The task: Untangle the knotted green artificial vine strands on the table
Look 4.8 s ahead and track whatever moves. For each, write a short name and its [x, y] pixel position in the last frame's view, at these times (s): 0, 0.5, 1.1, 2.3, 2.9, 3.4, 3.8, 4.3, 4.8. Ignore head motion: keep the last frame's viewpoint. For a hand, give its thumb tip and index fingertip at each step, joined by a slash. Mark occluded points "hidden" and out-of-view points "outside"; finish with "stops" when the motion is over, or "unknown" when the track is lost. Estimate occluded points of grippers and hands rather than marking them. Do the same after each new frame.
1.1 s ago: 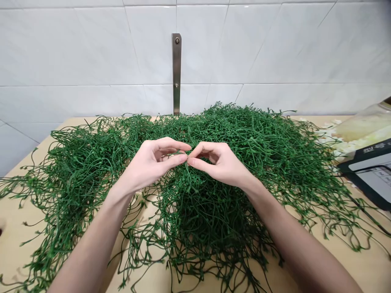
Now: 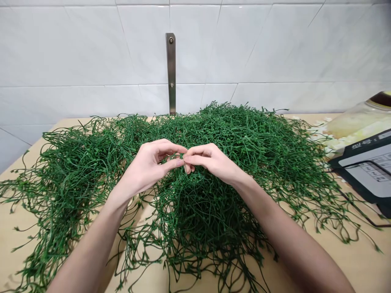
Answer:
green artificial vine strand: [183, 158] [187, 161] [180, 155] [178, 154] [182, 157] [186, 162] [186, 166] [178, 160] [182, 161]
left hand: [187, 161]/[189, 155] [189, 163]/[189, 162] [183, 155]/[177, 154] [187, 152]/[177, 148] [184, 158]/[181, 149] [183, 164]/[186, 164] [182, 166]/[182, 167] [180, 159]/[176, 156] [184, 161]/[182, 159]
right hand: [184, 160]/[187, 170] [185, 163]/[192, 172] [184, 156]/[182, 164] [178, 159]/[176, 164] [184, 160]/[181, 166] [189, 165]/[197, 171] [190, 167]/[192, 174] [178, 165]/[179, 164] [183, 166]/[185, 172]

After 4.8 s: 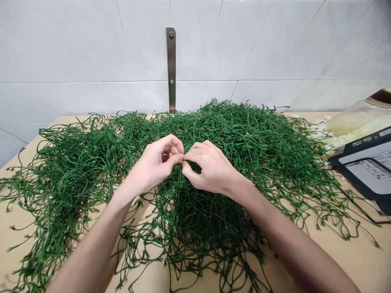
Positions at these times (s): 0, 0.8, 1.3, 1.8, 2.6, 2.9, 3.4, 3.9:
green artificial vine strand: [183, 159] [179, 150] [178, 151] [184, 156] [183, 156] [180, 147] [179, 148] [178, 151]
left hand: [184, 159]/[183, 157] [183, 149]/[184, 141] [183, 157]/[183, 140] [185, 161]/[189, 144] [183, 152]/[183, 136] [182, 144]/[180, 133] [184, 143]/[178, 136] [184, 146]/[180, 138]
right hand: [184, 163]/[185, 170] [181, 156]/[179, 162] [184, 152]/[185, 163] [189, 159]/[187, 166] [196, 155]/[187, 161] [180, 151]/[182, 159] [182, 153]/[180, 151] [182, 156]/[175, 162]

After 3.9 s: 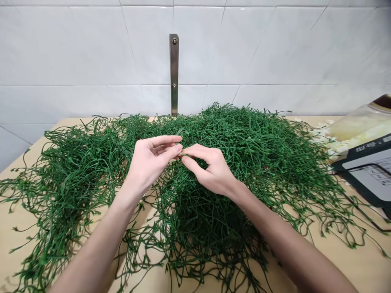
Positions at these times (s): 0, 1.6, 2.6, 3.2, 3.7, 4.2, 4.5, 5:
green artificial vine strand: [181, 154] [166, 131] hidden hidden hidden hidden hidden hidden
small bunch of green vine strands: [144, 244] [144, 244] [144, 244] [144, 244] [128, 236] [158, 173] [193, 134] [238, 101]
left hand: [187, 149]/[183, 141] [134, 132]/[152, 129] [177, 166]/[179, 159] [144, 166]/[140, 160] [123, 140]/[126, 140] [143, 138]/[137, 139] [174, 161]/[172, 146] [138, 145]/[130, 136]
right hand: [185, 159]/[178, 164] [191, 150]/[186, 139] unknown

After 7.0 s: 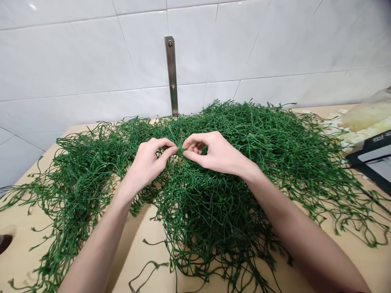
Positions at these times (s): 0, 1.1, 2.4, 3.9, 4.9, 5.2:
knotted green vine strands: [181, 151] [187, 161] [179, 153] [185, 153] [185, 157] [192, 162]
left hand: [177, 148]/[177, 152] [186, 157]/[184, 166] [180, 149]/[178, 159] [180, 156]/[184, 157] [179, 159]/[189, 156] [185, 169]/[194, 162]
right hand: [186, 153]/[185, 154] [190, 160]/[191, 170] [189, 153]/[179, 151] [191, 152]/[193, 150] [190, 166]/[188, 159] [197, 164]/[196, 162]

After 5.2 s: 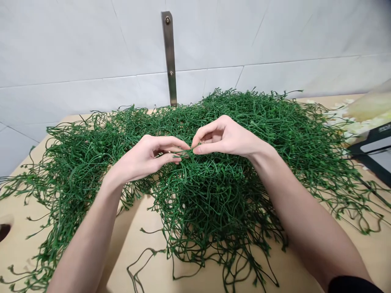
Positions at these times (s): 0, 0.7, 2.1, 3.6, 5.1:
knotted green vine strands: [189, 151] [190, 147] [181, 171] [175, 176] [180, 177]
left hand: [182, 158]/[191, 152] [182, 150]/[188, 149] [175, 170]/[177, 178] [174, 171]/[173, 185] [177, 177]/[182, 178]
right hand: [194, 153]/[193, 151] [200, 146]/[195, 150] [189, 168]/[191, 176] [181, 171]/[180, 183] [182, 176]/[198, 179]

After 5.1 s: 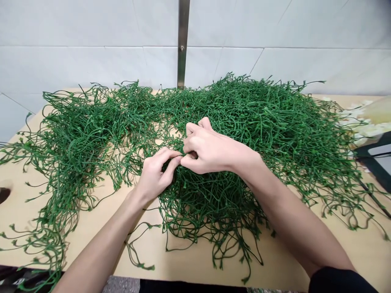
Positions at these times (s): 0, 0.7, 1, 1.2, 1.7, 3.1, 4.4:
knotted green vine strands: [181, 159] [177, 152] [173, 150] [174, 149] [175, 153] [177, 151] [173, 148]
left hand: [178, 158]/[183, 161] [173, 149]/[174, 154] [173, 149]/[171, 153] [174, 150]/[176, 156] [175, 152]/[176, 164] [175, 151]/[172, 152] [169, 149]/[174, 156]
right hand: [184, 158]/[200, 162] [191, 145]/[183, 146] [173, 156]/[175, 152] [175, 151]/[180, 152] [177, 148]/[185, 156] [177, 155]/[182, 162] [187, 146]/[182, 157]

